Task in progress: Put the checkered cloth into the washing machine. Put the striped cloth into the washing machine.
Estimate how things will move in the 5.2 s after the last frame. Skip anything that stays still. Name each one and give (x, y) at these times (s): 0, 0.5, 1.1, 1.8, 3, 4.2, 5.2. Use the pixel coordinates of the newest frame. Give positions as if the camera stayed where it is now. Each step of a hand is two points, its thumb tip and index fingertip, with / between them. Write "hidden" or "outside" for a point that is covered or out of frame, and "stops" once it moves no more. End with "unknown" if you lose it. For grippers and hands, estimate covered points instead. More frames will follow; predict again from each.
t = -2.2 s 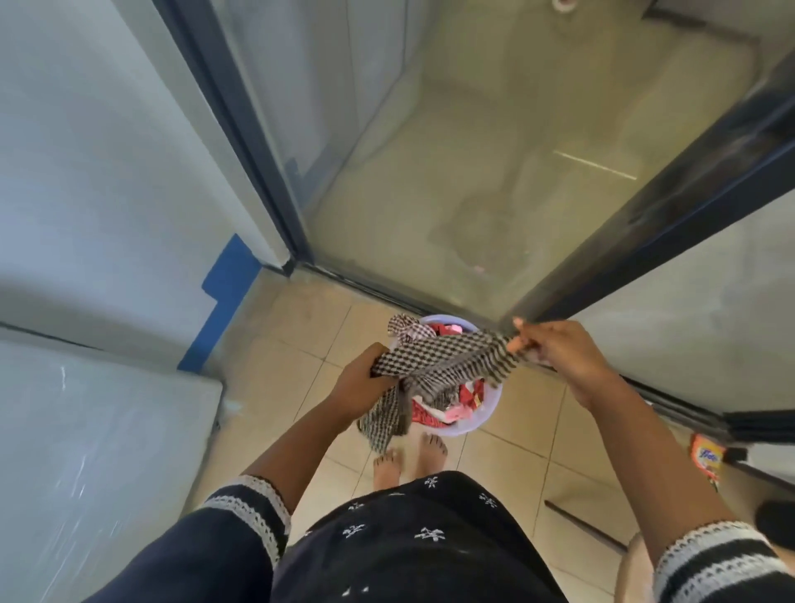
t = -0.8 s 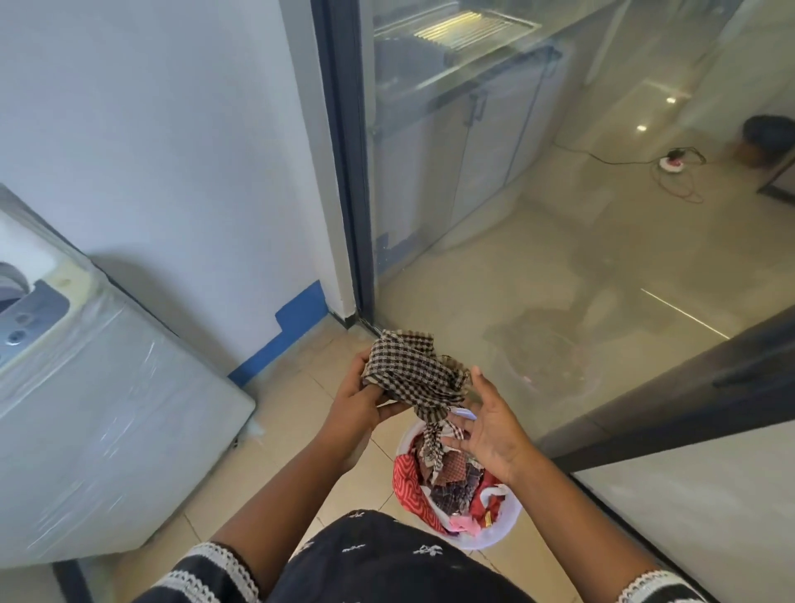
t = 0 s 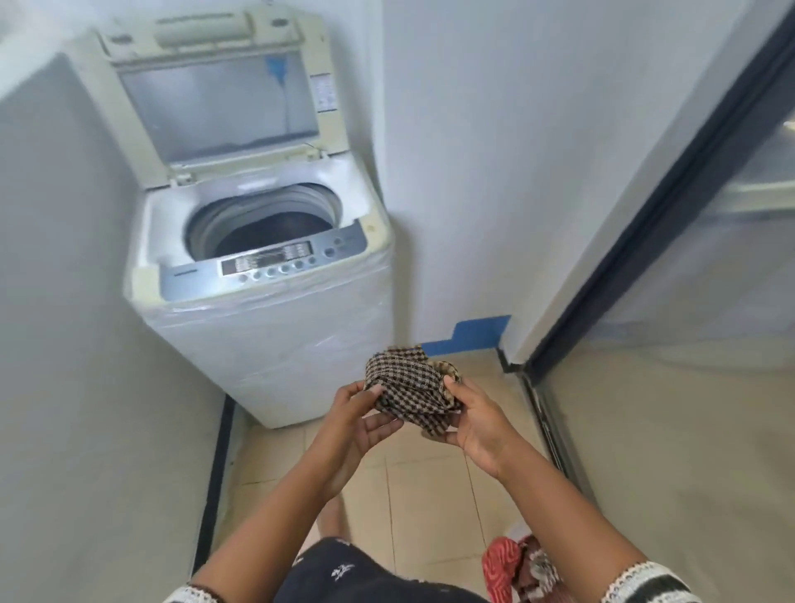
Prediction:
black and beige checkered cloth: (412, 385) (256, 274) (239, 219) (272, 270) hidden hidden hidden
maroon and white striped cloth: (620, 557) (620, 557) (620, 557) (620, 557) (620, 557) (620, 557) (587, 522)
left hand: (385, 386)/(378, 382) (229, 281)/(223, 281) (221, 235)/(213, 219) (258, 257)/(254, 263) (286, 265)/(293, 261) (567, 538)/(567, 534) (564, 536)/(568, 516)
right hand: (443, 380)/(430, 375) (287, 275)/(280, 268) (265, 220)/(253, 209) (291, 262)/(286, 263) (339, 278)/(330, 267) outside (558, 539)/(562, 536)

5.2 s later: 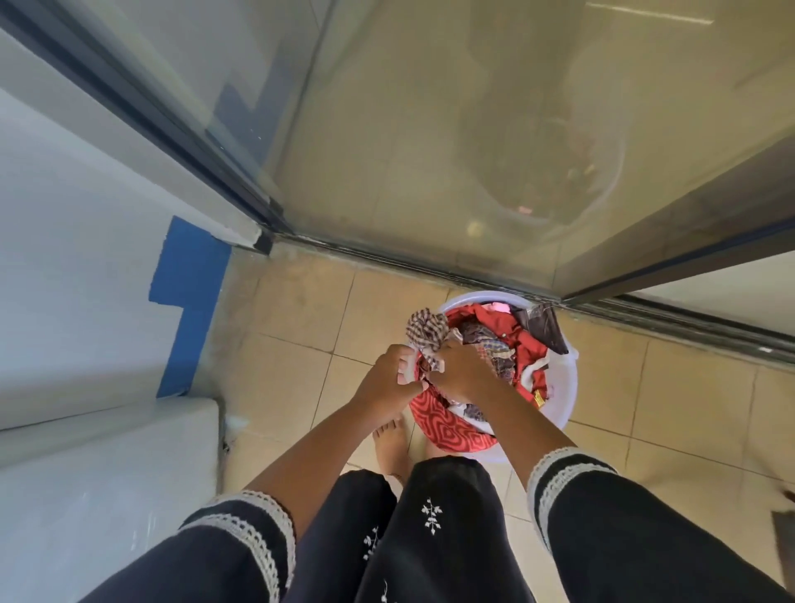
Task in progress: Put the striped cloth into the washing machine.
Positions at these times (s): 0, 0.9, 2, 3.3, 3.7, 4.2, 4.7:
maroon and white striped cloth: (427, 336) (358, 514) outside hidden outside outside outside
left hand: (426, 383)/(413, 352) (323, 478)/(303, 426) outside/(121, 597) outside outside outside outside
right hand: (432, 371)/(434, 355) (415, 556)/(366, 413) outside/(260, 508) outside outside outside outside

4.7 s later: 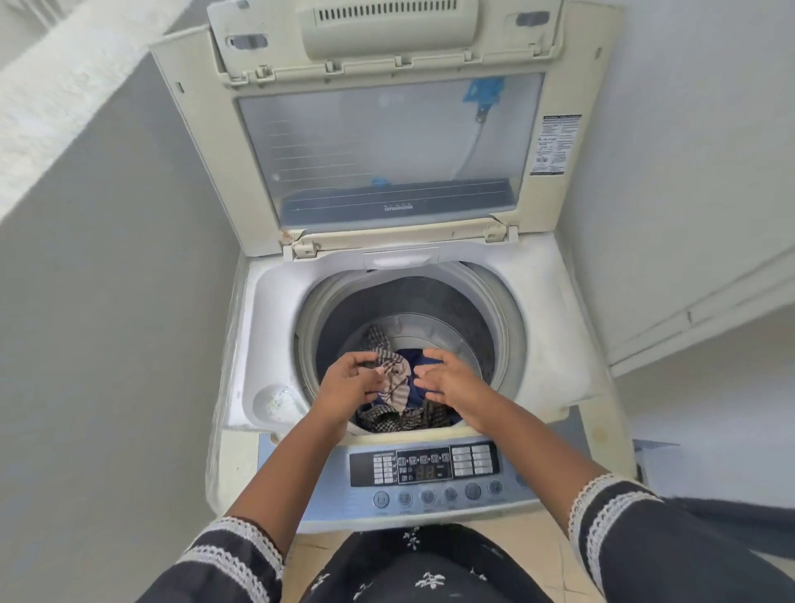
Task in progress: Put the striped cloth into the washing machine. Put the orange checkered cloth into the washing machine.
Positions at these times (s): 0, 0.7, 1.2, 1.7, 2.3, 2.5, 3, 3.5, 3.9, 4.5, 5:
orange checkered cloth: outside outside outside outside outside outside outside outside outside outside (471, 400)
left hand: (381, 370)/(377, 359) (499, 600)/(503, 574) outside outside outside outside outside outside outside outside (423, 462)/(421, 425)
right hand: (421, 377)/(420, 356) outside outside outside outside outside outside outside outside outside (478, 470)/(488, 433)

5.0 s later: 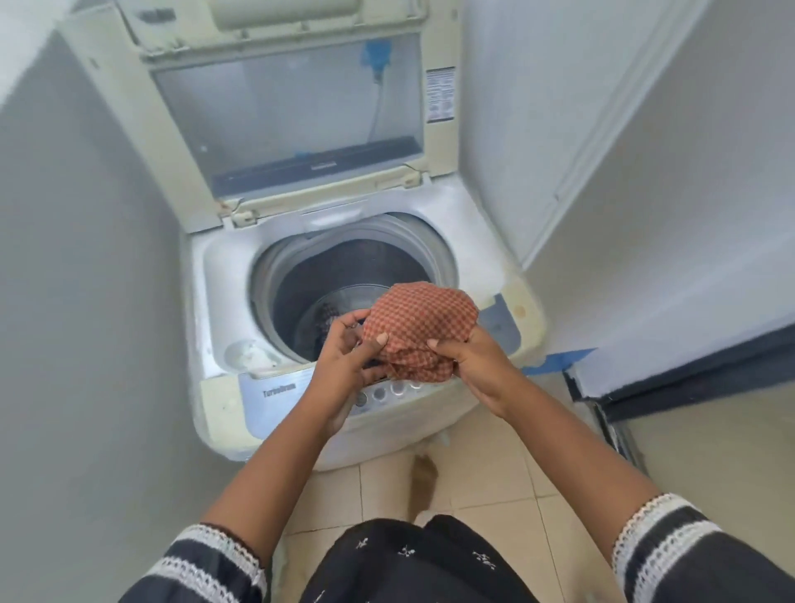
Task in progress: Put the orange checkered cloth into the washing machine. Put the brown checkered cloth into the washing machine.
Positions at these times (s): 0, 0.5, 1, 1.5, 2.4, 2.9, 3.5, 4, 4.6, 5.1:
orange checkered cloth: (419, 327) (389, 330) (357, 306) stops
left hand: (384, 339)/(376, 317) (363, 295)/(358, 292) (350, 271)/(344, 268) (365, 286)/(364, 279) (638, 554)/(640, 531) outside outside outside outside outside
right hand: (429, 343)/(431, 319) (397, 290)/(392, 281) (389, 283)/(392, 260) (399, 283)/(395, 276) (671, 574)/(668, 550) outside outside outside outside outside

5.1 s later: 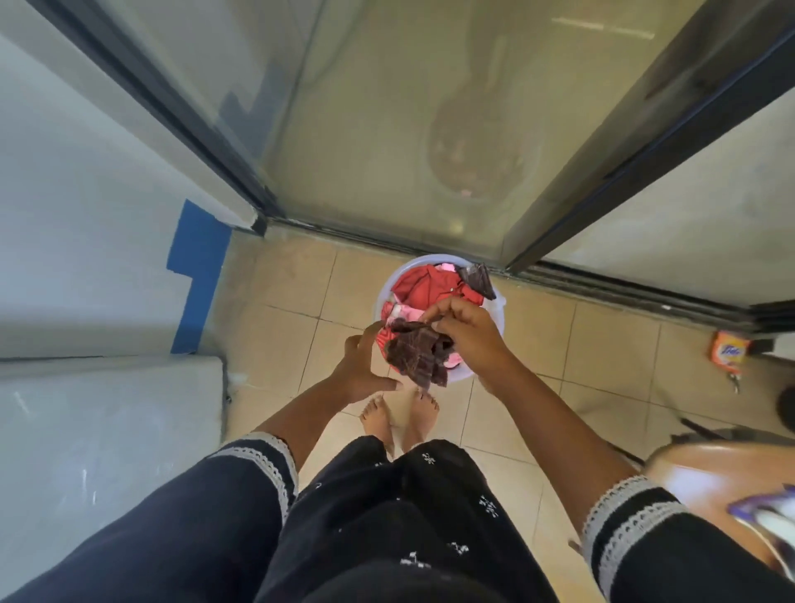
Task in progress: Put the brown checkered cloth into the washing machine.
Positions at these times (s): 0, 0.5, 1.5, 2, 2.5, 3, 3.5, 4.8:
dark brown plaid cloth: (419, 352) (439, 328) (329, 332) (89, 410) outside outside outside outside
left hand: (401, 387)/(381, 323) (367, 341)/(381, 328) (249, 354)/(264, 341) (40, 450)/(105, 402) outside outside outside outside
right hand: (437, 327)/(425, 323) (504, 291)/(484, 286) (374, 340)/(348, 304) (130, 416)/(72, 398) outside outside outside outside

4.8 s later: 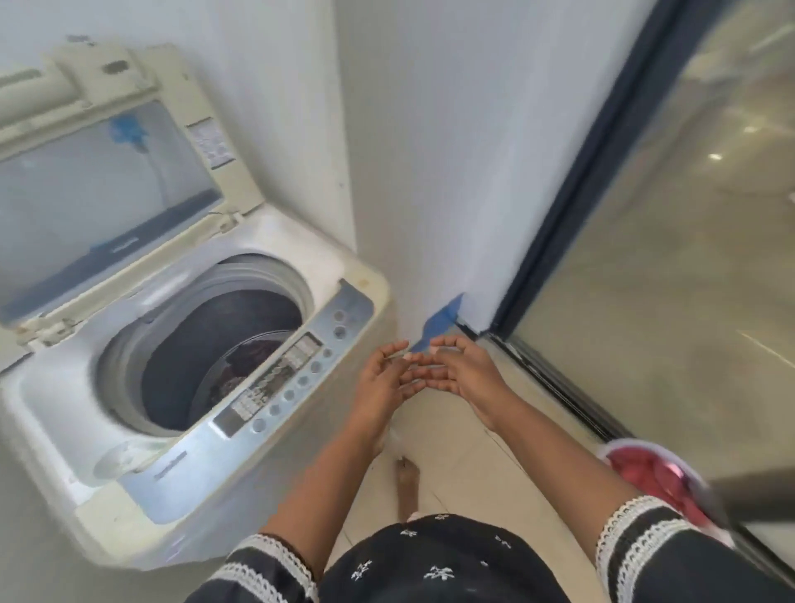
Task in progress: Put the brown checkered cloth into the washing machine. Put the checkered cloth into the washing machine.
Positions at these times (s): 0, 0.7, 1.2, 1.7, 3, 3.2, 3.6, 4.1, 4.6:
blue and tan checkered cloth: (635, 524) (635, 524) (635, 524) (638, 517) (760, 512) (748, 488) (650, 427) (451, 376) (270, 332)
left hand: (408, 360)/(411, 350) (651, 508)/(656, 502) (734, 564)/(720, 554) (656, 525)/(647, 512) (791, 517)/(774, 507) outside/(777, 476) (687, 417)/(676, 411) (441, 371)/(445, 366) (257, 340)/(232, 338)
right hand: (431, 353)/(428, 347) (730, 573)/(725, 564) (769, 594)/(768, 592) (666, 553)/(646, 524) outside outside (677, 441)/(653, 437) (485, 329)/(450, 340) (286, 317)/(281, 312)

